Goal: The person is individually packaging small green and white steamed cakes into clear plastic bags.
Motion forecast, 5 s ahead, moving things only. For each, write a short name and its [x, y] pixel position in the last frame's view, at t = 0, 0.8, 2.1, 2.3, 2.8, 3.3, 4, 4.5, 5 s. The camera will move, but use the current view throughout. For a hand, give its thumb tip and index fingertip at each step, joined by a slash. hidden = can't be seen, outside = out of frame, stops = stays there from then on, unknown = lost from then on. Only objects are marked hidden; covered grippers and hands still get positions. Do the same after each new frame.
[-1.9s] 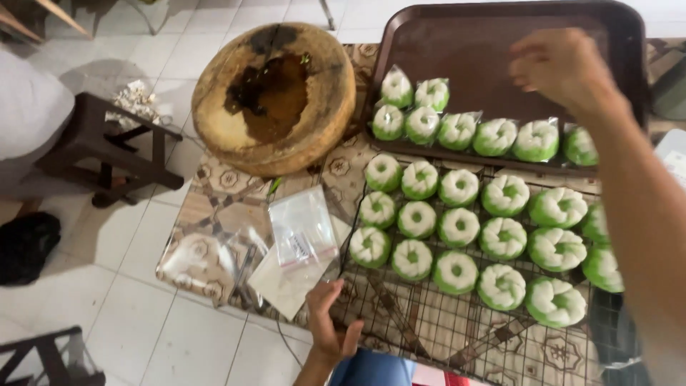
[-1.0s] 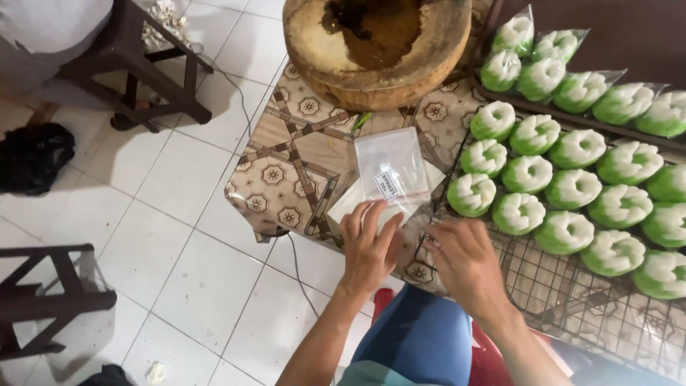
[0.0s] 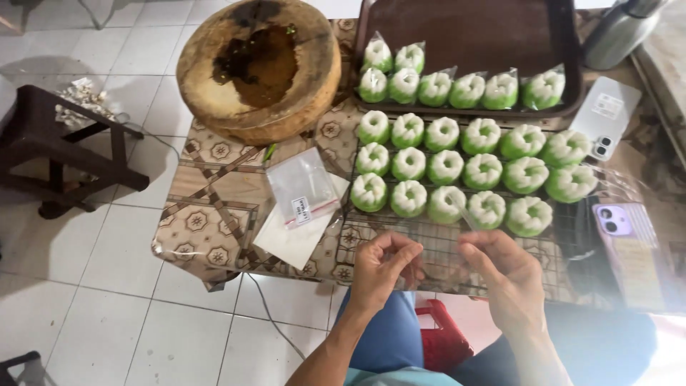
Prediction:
single clear plastic bag: [439, 249] [479, 271] [478, 262] [470, 272] [467, 270] [455, 258] [459, 254] [443, 246] [434, 246]
left hand: [420, 246]/[417, 255] [463, 265]/[453, 284] [436, 244]/[459, 235] [429, 236]/[453, 233] [423, 230]/[454, 237] [422, 228]/[445, 234] [418, 226]/[441, 237] [397, 216]/[416, 223] [384, 216]/[400, 223]
right hand: [466, 245]/[462, 251] [507, 326]/[499, 275] [469, 295]/[460, 255] [456, 298]/[439, 256] [437, 294]/[440, 249] [430, 295]/[426, 254] [437, 300]/[444, 248] [464, 299]/[459, 260] [494, 296]/[482, 272]

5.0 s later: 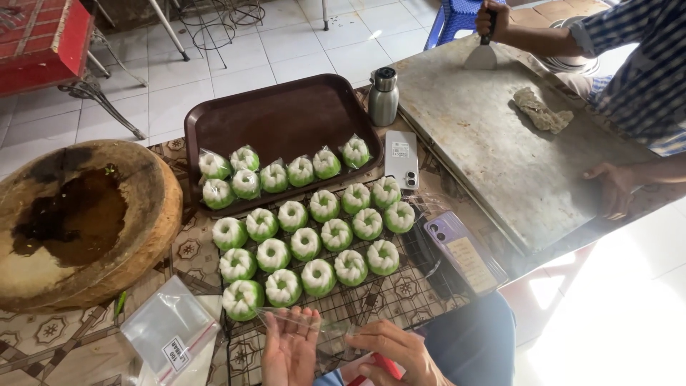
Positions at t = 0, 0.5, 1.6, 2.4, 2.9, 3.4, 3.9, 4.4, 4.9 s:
green and white steamed cake: [383, 257] [383, 257] [383, 257] [383, 257] [383, 257] [383, 257] [381, 260] [393, 265] [362, 336]
single clear plastic bag: [311, 329] [308, 336] [307, 338] [300, 332] [294, 342] [296, 336] [300, 332] [306, 329] [302, 325]
left hand: [265, 316]/[284, 314] [256, 318]/[273, 317] [256, 318]/[274, 316] [250, 325]/[268, 320] [242, 328]/[259, 326] [247, 326]/[262, 323] [249, 320]/[264, 318] [247, 314]/[264, 309] [244, 317]/[260, 310]
right hand: [357, 363]/[345, 342] [365, 353]/[351, 335] [358, 350]/[345, 335] [377, 283]/[391, 244] [379, 279]/[399, 240] [378, 275]/[389, 239] [379, 282]/[388, 243] [387, 285]/[395, 246] [364, 361]/[363, 314]

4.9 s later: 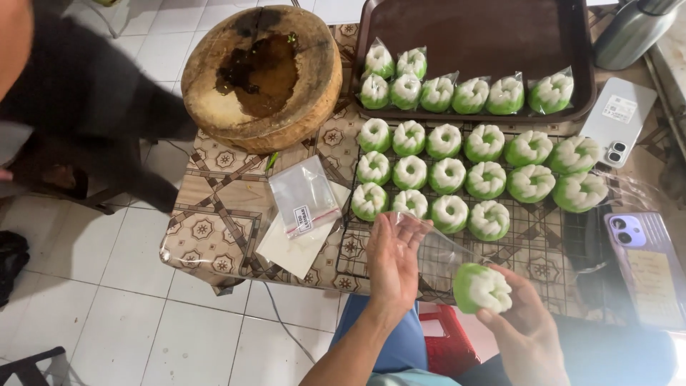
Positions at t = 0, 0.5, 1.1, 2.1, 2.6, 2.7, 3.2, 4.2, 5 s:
green and white steamed cake: [482, 289] [465, 278] [464, 275] [470, 278] stops
single clear plastic bag: [434, 250] [437, 260] [444, 260] [453, 263] [455, 263] stops
left hand: [383, 217]/[397, 217] [392, 226]/[411, 230] [389, 226]/[412, 225] [396, 230]/[418, 225] [401, 234]/[425, 235] [396, 231]/[418, 230] [404, 227]/[425, 226] [409, 222]/[429, 219] [414, 227]/[429, 219]
right hand: [477, 313]/[491, 270] [466, 295]/[479, 260] [489, 294]/[482, 266] [497, 296]/[491, 277] [498, 287]/[479, 256] [496, 286]/[480, 255] [496, 285]/[496, 273] [494, 294]/[478, 258] [489, 295]/[480, 265]

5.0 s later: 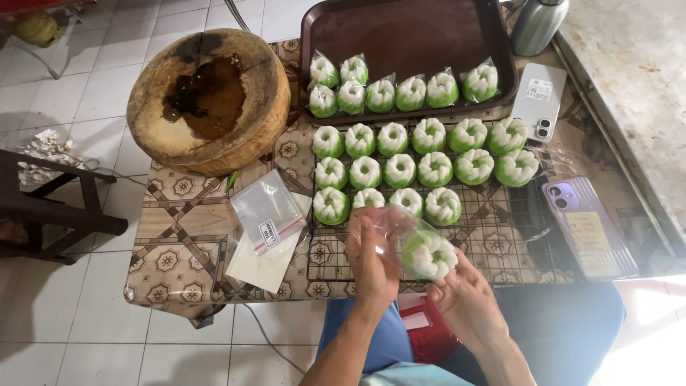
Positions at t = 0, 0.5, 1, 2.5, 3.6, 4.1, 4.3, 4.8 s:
green and white steamed cake: [429, 255] [423, 255] [425, 250] [436, 226] [413, 249] [402, 239] [408, 242] [440, 226]
single clear plastic bag: [414, 246] [413, 245] [423, 244] [437, 229] [421, 253] [413, 247] [418, 252] [444, 236]
left hand: [366, 220]/[382, 211] [374, 223]/[393, 205] [387, 234]/[410, 205] [421, 266]/[400, 195] [358, 229]/[422, 222] [366, 251]/[416, 217] [381, 261]/[430, 228] [430, 275]/[421, 214]
right hand: [446, 273]/[437, 247] [439, 277]/[433, 243] [440, 269]/[430, 238] [451, 252]/[443, 210] [432, 266]/[422, 254] [426, 263]/[413, 244] [429, 259]/[411, 250] [453, 248]/[438, 225]

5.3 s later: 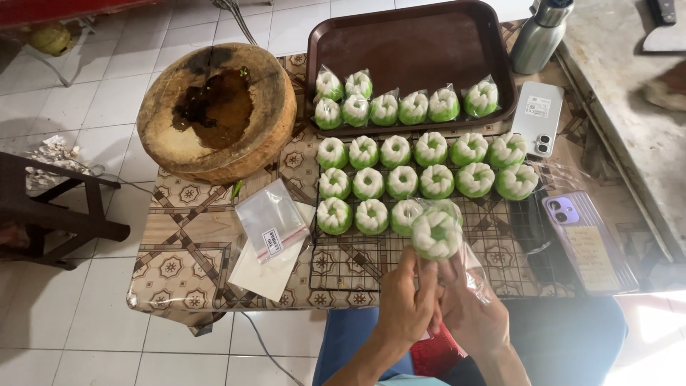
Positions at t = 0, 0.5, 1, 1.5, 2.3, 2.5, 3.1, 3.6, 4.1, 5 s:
green and white steamed cake: [436, 234] [435, 238] [428, 269] [427, 288] [429, 294] [432, 300] [434, 298] [431, 302] [444, 302] [444, 314]
single clear plastic bag: [445, 246] [441, 245] [444, 269] [429, 280] [433, 283] [435, 289] [439, 288] [434, 289] [450, 289] [450, 303]
left hand: [434, 263]/[435, 259] [434, 271]/[435, 263] [386, 252]/[396, 256] [426, 259]/[435, 272] [425, 258]/[437, 265] [428, 265]/[436, 274] [432, 265]/[432, 277] [426, 264]/[426, 271] [437, 266]/[442, 265] [447, 271]/[466, 270]
right hand: [467, 271]/[443, 238] [463, 271]/[432, 236] [482, 277]/[439, 263] [442, 270]/[429, 280] [445, 275]/[440, 282] [444, 278]/[441, 283] [451, 268]/[444, 272] [452, 277]/[443, 279] [489, 268]/[459, 271] [485, 283]/[483, 274]

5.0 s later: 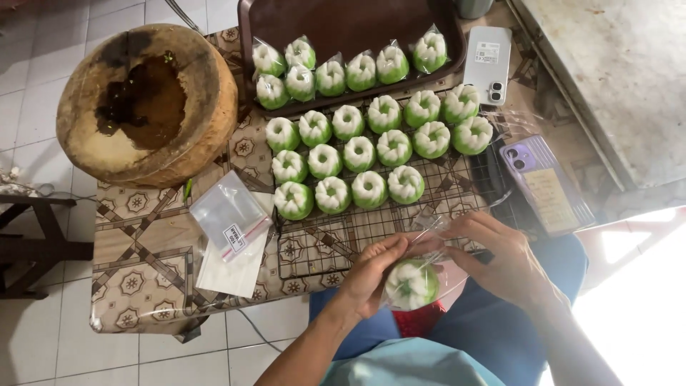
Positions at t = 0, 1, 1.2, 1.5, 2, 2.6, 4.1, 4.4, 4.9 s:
green and white steamed cake: [411, 284] [417, 288] [418, 286] [420, 288] [422, 288] [420, 293] stops
single clear plastic bag: [415, 272] [422, 274] [423, 273] [425, 276] [431, 276] [428, 282] stops
left hand: [409, 241]/[428, 236] [417, 243]/[436, 235] [418, 243]/[436, 236] [420, 245]/[439, 238] [420, 247]/[436, 236] [420, 252]/[438, 239] [424, 256]/[444, 249] [420, 251]/[438, 244] [421, 255]/[438, 253]
right hand: [446, 247]/[443, 238] [450, 240]/[452, 241] [451, 241]/[451, 238] [458, 234]/[462, 239] [466, 239]/[466, 235] [452, 244]/[458, 248] [462, 236]/[467, 235] [456, 247]/[459, 241] [453, 245]/[456, 250]

